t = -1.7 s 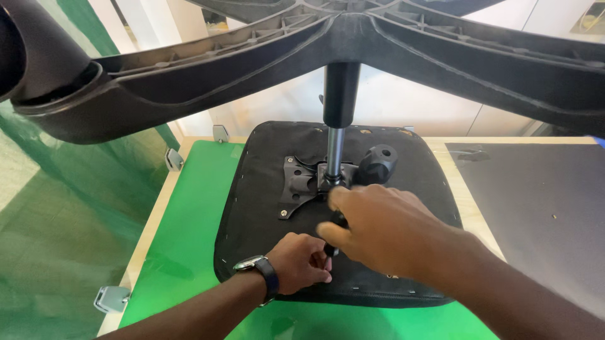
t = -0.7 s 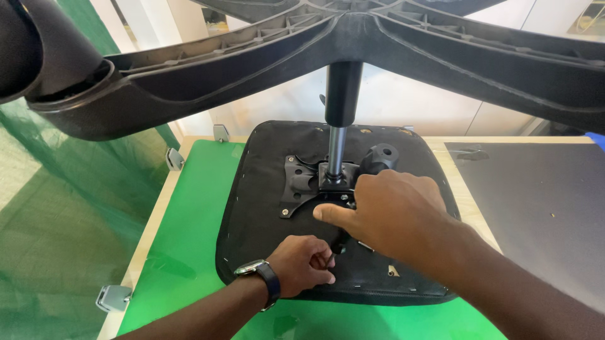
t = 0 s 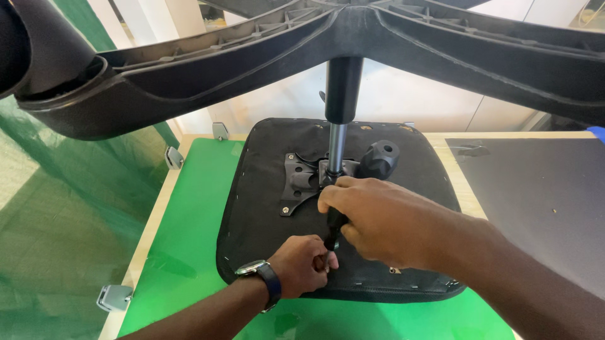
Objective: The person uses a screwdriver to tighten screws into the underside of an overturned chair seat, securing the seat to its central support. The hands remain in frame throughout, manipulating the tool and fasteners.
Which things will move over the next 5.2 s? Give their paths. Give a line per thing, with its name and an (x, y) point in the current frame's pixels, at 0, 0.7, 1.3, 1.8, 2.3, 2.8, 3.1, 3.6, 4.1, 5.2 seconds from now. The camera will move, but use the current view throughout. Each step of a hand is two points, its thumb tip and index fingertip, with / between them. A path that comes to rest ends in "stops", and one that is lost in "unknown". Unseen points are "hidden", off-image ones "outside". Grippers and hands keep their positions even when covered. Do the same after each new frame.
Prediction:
black-handled screwdriver: (335, 222) (343, 236) (339, 225) (342, 225) (344, 223) (340, 236) (346, 235) (342, 220) (339, 229) (338, 220)
left hand: (328, 276)/(319, 274) (332, 281)/(320, 270) (326, 271)/(323, 263) (328, 271)/(330, 264) stops
right hand: (349, 234)/(332, 220) (337, 214)/(383, 233) (348, 227)/(338, 215) (348, 227)/(341, 215) (346, 225)/(342, 213) (325, 223)/(362, 218) (332, 214)/(378, 230) (359, 227)/(335, 211) (330, 220)/(369, 222) (351, 218)/(334, 205)

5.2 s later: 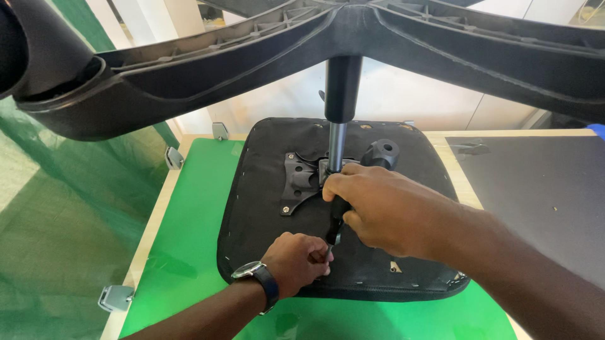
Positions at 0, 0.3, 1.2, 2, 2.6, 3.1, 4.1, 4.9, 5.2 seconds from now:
black-handled screwdriver: (337, 219) (337, 218) (340, 218) (347, 228) (348, 225) (355, 230) (343, 239) (344, 226) (344, 221)
right hand: (349, 216)/(333, 204) (351, 217)/(334, 203) (344, 215)/(339, 195) (334, 208)/(382, 227) (336, 212)/(376, 218) (344, 207)/(392, 234) (331, 219)/(376, 243) (349, 226)/(344, 206) (349, 223)/(350, 205)

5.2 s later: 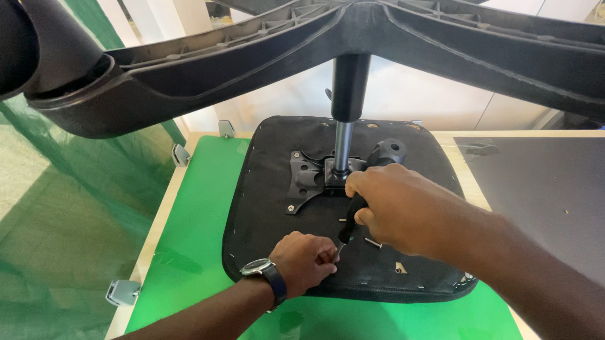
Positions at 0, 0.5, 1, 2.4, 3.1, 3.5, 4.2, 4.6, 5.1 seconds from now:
black-handled screwdriver: (351, 220) (356, 228) (357, 222) (351, 222) (354, 227) (359, 222) (358, 222) (358, 229) (359, 232)
right hand: (356, 222)/(357, 204) (348, 203)/(394, 236) (369, 230)/(349, 207) (357, 226)/(365, 205) (349, 201)/(389, 218) (339, 228)/(347, 196) (355, 220)/(376, 204) (354, 212)/(402, 244) (357, 213)/(400, 235)

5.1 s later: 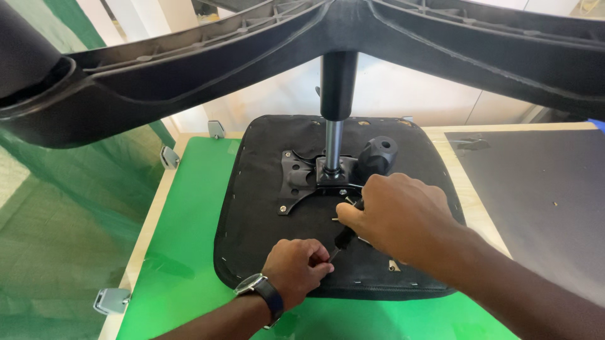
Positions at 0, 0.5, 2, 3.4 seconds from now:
black-handled screwdriver: (347, 232) (341, 220) (345, 234) (341, 225)
right hand: (344, 213)/(388, 234) (352, 227)/(340, 210) (340, 212)/(375, 228) (334, 222)/(364, 217)

